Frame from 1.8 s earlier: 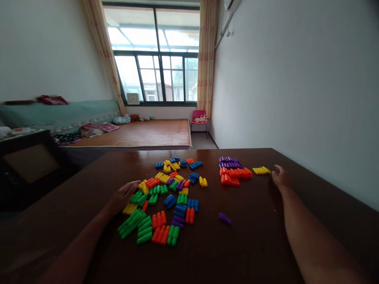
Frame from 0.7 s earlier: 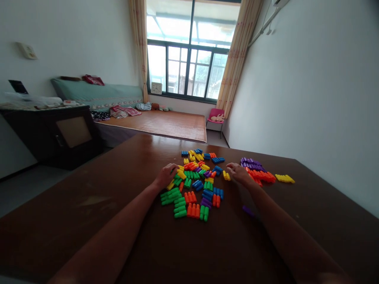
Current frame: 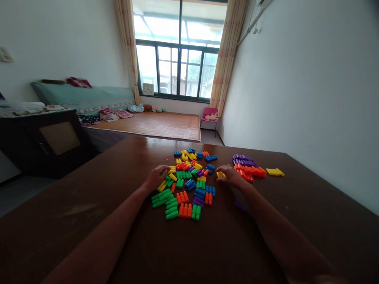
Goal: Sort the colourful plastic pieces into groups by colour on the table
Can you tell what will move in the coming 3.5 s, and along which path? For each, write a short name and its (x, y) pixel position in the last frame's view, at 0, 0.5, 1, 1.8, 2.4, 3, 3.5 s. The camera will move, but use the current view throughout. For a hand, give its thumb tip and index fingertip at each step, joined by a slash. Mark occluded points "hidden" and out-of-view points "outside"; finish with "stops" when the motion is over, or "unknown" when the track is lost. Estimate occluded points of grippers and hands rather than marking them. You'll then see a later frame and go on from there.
yellow plastic piece: (221, 175) (223, 162) (295, 172) (279, 169) stops
right hand: (219, 178)/(217, 172) (224, 167)/(222, 159) (287, 165)/(289, 162) (280, 172)/(279, 165) (289, 168)/(290, 162) (193, 159)/(192, 156) (199, 158)/(196, 150)

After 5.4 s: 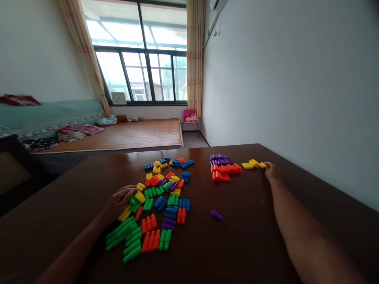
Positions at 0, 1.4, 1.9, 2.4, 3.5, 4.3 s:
yellow plastic piece: hidden hidden (186, 165) (274, 161) hidden (259, 170)
left hand: (134, 192)/(139, 191) (134, 193)/(140, 193) (123, 188)/(134, 187) (127, 187)/(133, 187) (129, 189)/(135, 190) (129, 191)/(137, 192)

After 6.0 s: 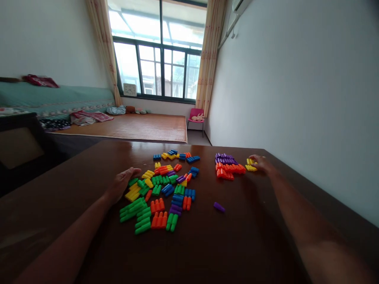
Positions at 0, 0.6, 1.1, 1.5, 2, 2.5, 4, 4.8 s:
yellow plastic piece: (165, 156) (165, 156) (165, 156) (165, 156) (165, 156) (161, 161) (255, 174) (253, 174)
left hand: (134, 169)/(140, 171) (136, 169)/(140, 171) (138, 172)/(144, 175) stops

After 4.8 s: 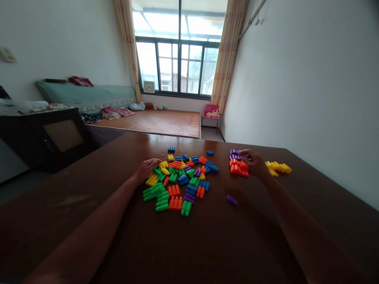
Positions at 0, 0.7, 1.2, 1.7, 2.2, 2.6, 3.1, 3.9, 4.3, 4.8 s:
yellow plastic piece: (202, 177) (207, 174) (281, 173) stops
yellow plastic piece: hidden hidden hidden hidden hidden hidden hidden (180, 167) (201, 159) (299, 175)
left hand: (159, 160)/(162, 163) (159, 160)/(162, 163) (160, 160)/(162, 162) (160, 161)/(162, 162) (166, 168)/(168, 165) (161, 164)/(161, 167) (157, 162)/(161, 163) stops
right hand: (243, 157)/(239, 155) (209, 174)/(210, 171) (283, 168)/(286, 169) (283, 171)/(282, 171) (274, 153)/(272, 148) (198, 169)/(196, 170) (181, 166)/(178, 163) (177, 172)/(180, 169) (203, 158)/(203, 155) (297, 175)/(296, 176)

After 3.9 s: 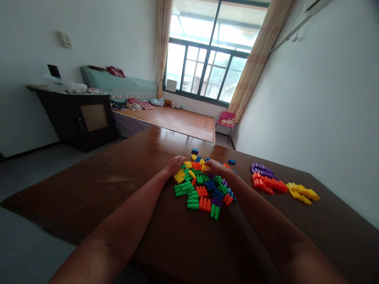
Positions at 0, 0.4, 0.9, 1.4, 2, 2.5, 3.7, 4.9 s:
yellow plastic piece: (205, 168) (229, 165) (330, 204) (314, 201) stops
blue plastic piece: (235, 174) (235, 174) (235, 174) (235, 174) (235, 174) (246, 179) (317, 214) (324, 216)
right hand: (202, 173)/(204, 170) (232, 165)/(231, 161) (328, 203)/(327, 203) (321, 201)/(319, 202) (260, 179)/(256, 177) (247, 182)/(246, 174) (314, 213)/(319, 213) (228, 169)/(224, 163)

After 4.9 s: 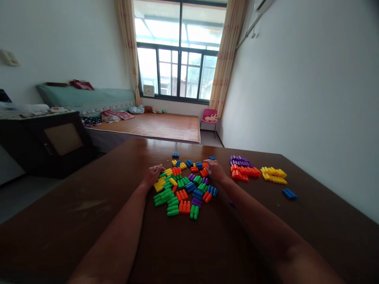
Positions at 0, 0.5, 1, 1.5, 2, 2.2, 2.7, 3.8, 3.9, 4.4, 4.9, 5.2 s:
blue plastic piece: hidden (211, 166) (226, 173) (244, 180) (292, 187) (290, 189) stops
blue plastic piece: (189, 163) (189, 163) (189, 163) (189, 163) (189, 163) (189, 163) (189, 163) (196, 160) (211, 166) (263, 197) (303, 193) (296, 191)
orange plastic piece: (204, 172) (204, 172) (233, 185) (221, 189) stops
right hand: (206, 169)/(203, 163) (212, 169)/(211, 164) (239, 187)/(231, 182) (241, 182)/(239, 175) (293, 185)/(295, 186) (289, 187)/(292, 189) (285, 188)/(294, 185) (195, 164)/(194, 158) (208, 169)/(210, 164) (261, 200)/(260, 193) (299, 190)/(303, 191) (302, 191)/(298, 189)

